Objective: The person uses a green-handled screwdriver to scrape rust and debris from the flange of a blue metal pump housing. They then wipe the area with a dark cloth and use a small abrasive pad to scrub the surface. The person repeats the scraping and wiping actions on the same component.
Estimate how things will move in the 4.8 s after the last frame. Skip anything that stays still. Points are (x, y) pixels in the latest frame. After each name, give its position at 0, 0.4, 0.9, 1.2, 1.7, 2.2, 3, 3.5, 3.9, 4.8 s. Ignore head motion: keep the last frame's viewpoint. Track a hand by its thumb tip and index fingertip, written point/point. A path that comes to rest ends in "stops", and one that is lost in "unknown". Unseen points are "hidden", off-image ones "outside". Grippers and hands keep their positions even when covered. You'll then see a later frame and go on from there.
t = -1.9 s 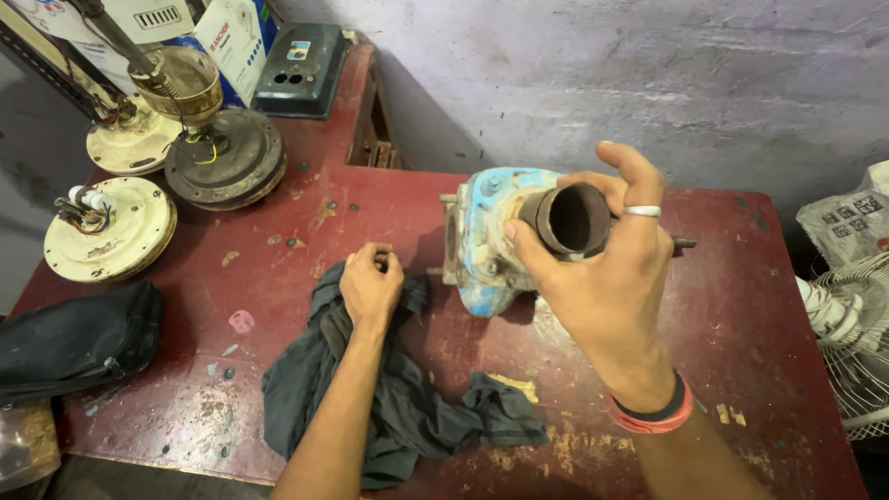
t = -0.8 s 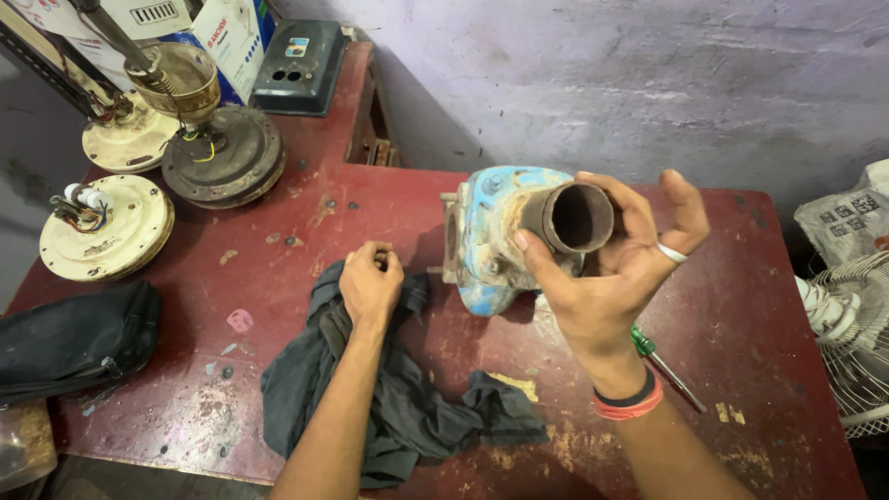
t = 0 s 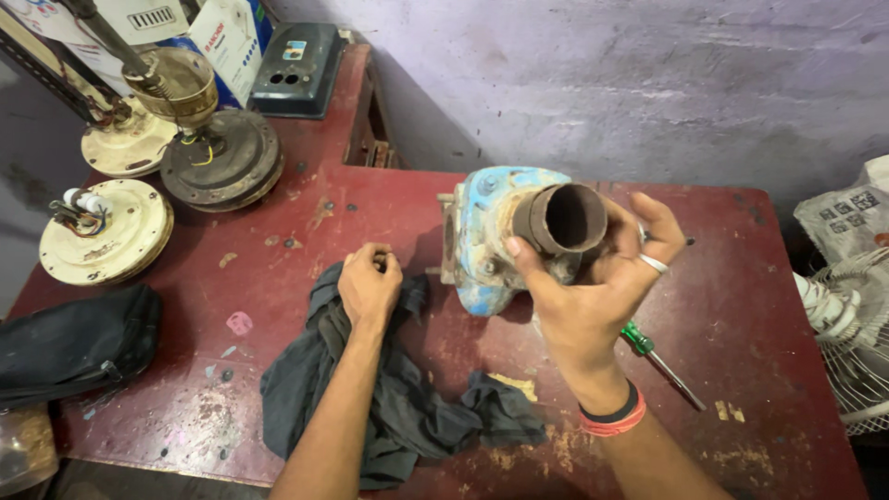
dark sandpaper strip: (532, 226) (535, 173) (591, 207) (595, 178) (587, 254) (577, 258) (535, 231) (570, 259) (575, 258) (614, 225)
right hand: (513, 241)/(629, 206) (510, 245)/(576, 196) (591, 266)/(604, 208) (591, 246)/(600, 218) (536, 269)/(570, 174) (507, 261)/(547, 195) (515, 258)/(579, 211) (531, 256)/(574, 221) (530, 253)/(585, 211) (544, 255)/(606, 206)

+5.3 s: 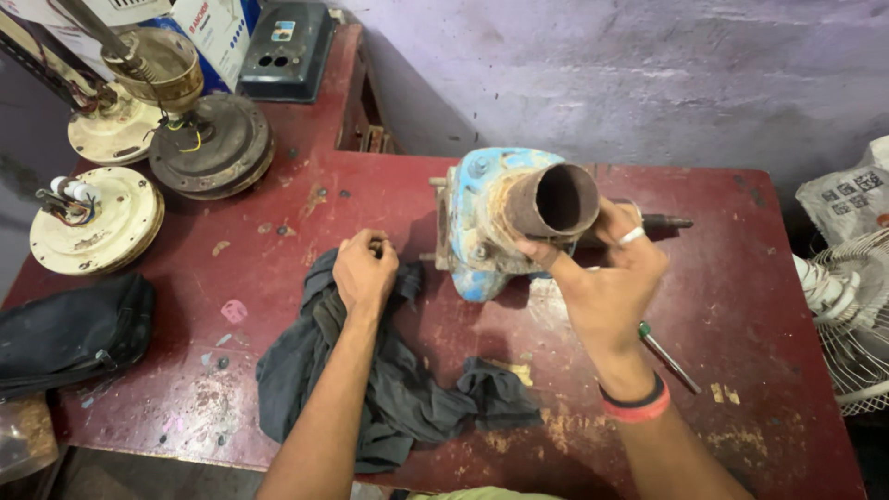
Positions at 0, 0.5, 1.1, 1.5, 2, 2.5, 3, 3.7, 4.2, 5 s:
dark sandpaper strip: (567, 242) (579, 237) (657, 191) (581, 229) (555, 273) (556, 330) (590, 280) (564, 239) (567, 222) (567, 205)
left hand: (387, 243)/(383, 239) (387, 243)/(383, 239) (387, 241)/(382, 236) (389, 243)/(385, 238) (389, 241)/(381, 246) (398, 251)/(396, 252) (403, 261)/(402, 257) (393, 242)/(395, 239) (388, 235)/(391, 232) (419, 184)/(429, 148)
right hand: (528, 241)/(578, 185) (533, 233)/(577, 194) (620, 224)/(678, 183) (562, 232)/(587, 171) (547, 281)/(561, 167) (552, 332)/(551, 234) (534, 287)/(554, 200) (525, 264)/(526, 167) (506, 257)/(532, 157) (503, 243)/(546, 130)

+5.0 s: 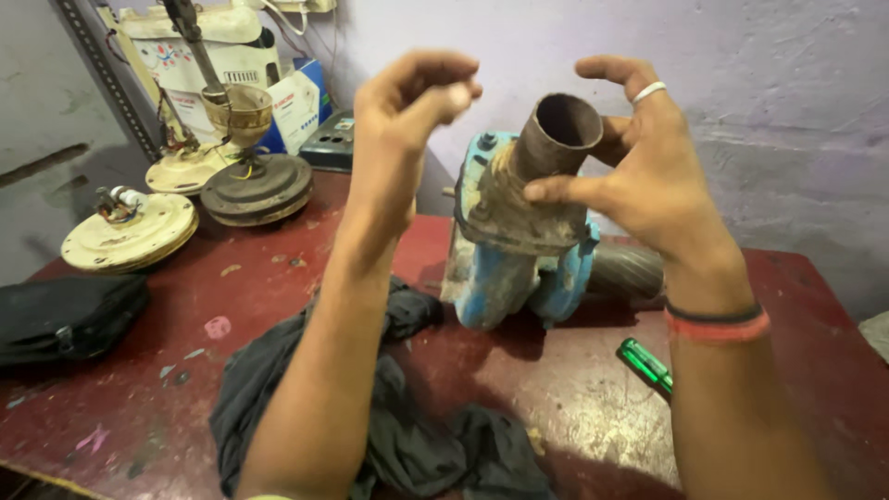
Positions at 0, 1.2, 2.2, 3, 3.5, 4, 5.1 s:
dark sandpaper strip: (601, 150) (535, 159) (549, 157) (540, 154) (541, 142) (548, 152) (546, 164)
left hand: (459, 94)/(472, 68) (523, 175)/(495, 158) (526, 150)/(487, 143) (527, 161)/(503, 135) (528, 141)/(529, 93) (531, 140)/(528, 109) (522, 160)/(486, 148)
right hand: (534, 193)/(580, 75) (577, 178)/(611, 89) (563, 160)/(611, 77) (551, 179)/(580, 115) (545, 153)/(581, 110) (549, 164)/(570, 131) (562, 159)/(587, 158)

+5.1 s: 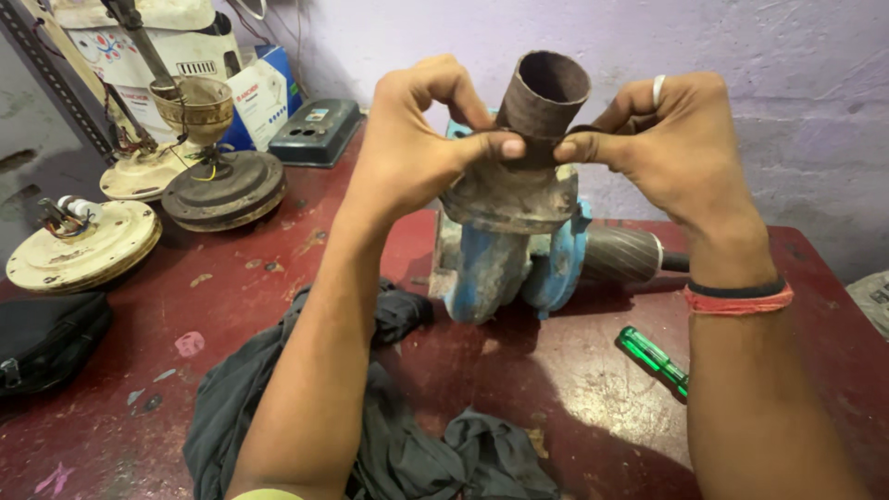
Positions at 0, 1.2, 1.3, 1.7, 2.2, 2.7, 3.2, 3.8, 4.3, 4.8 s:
dark sandpaper strip: (539, 150) (511, 140) (516, 141) (518, 132) (697, 28) (721, 128) (544, 379) (559, 381) stops
green-handled screwdriver: (658, 364) (658, 364) (658, 364) (658, 364) (658, 364) (658, 364) (658, 364) (687, 403) (674, 391) (754, 296)
left hand: (514, 147)/(472, 135) (492, 121)/(457, 114) (493, 122)/(458, 117) (502, 114)/(466, 113) (512, 173)/(503, 86) (514, 156)/(509, 89) (514, 156)/(509, 101) (527, 140)/(526, 92) (501, 272)/(527, 86) (505, 236)/(529, 86)
right hand: (558, 144)/(586, 142) (543, 153)/(573, 153) (540, 149)/(568, 147) (549, 142)/(578, 142) (702, 47)/(732, 84) (831, 103)/(855, 143) (544, 349)/(562, 340) (670, 379)/(669, 344) (648, 379)/(651, 353) (791, 246)/(792, 199)

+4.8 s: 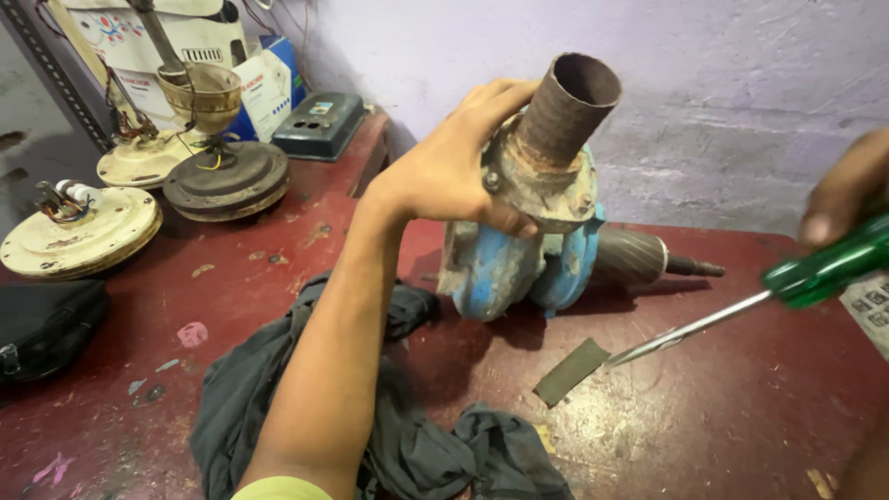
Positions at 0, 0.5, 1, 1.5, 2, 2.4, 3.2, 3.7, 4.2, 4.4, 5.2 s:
green-handled screwdriver: (781, 289) (724, 136) (707, 126) (691, 167) (709, 152) (702, 153) (682, 180) (694, 175) (692, 193) (661, 196) (660, 214)
left hand: (524, 233)/(553, 86) (523, 213)/(541, 80) (522, 207)/(529, 72) (520, 207)/(530, 70) (522, 206)/(532, 66) (522, 209)/(532, 72) (518, 208)/(532, 74) (519, 209)/(532, 75) (522, 214)/(539, 80) (522, 213)/(540, 77) (521, 206)/(533, 68)
right hand: (807, 245)/(810, 200) (811, 129)/(832, 81) (767, 130)/(797, 93) (709, 172)/(687, 148) (733, 162)/(715, 140) (714, 156)/(707, 140) (695, 183)/(691, 165) (701, 180)/(700, 162) (707, 201)/(700, 177) (682, 204)/(669, 183) (652, 229)/(648, 203)

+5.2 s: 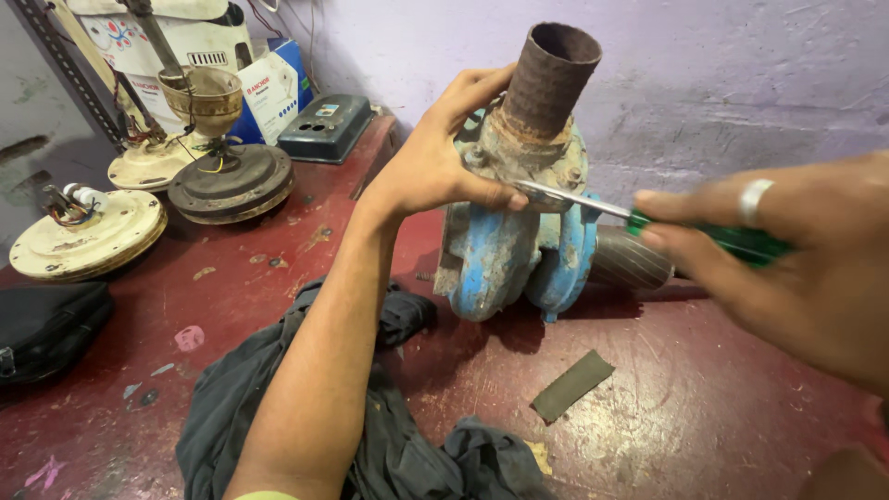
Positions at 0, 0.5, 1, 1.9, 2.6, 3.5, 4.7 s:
green-handled screwdriver: (646, 222) (677, 206) (654, 212) (653, 219) (655, 212) (640, 211) (631, 217)
right hand: (651, 236)/(648, 208) (658, 210)/(649, 189) (658, 222)/(660, 200) (644, 229)/(643, 205) (658, 229)/(651, 195) (635, 232)/(634, 192) (635, 228)/(627, 195)

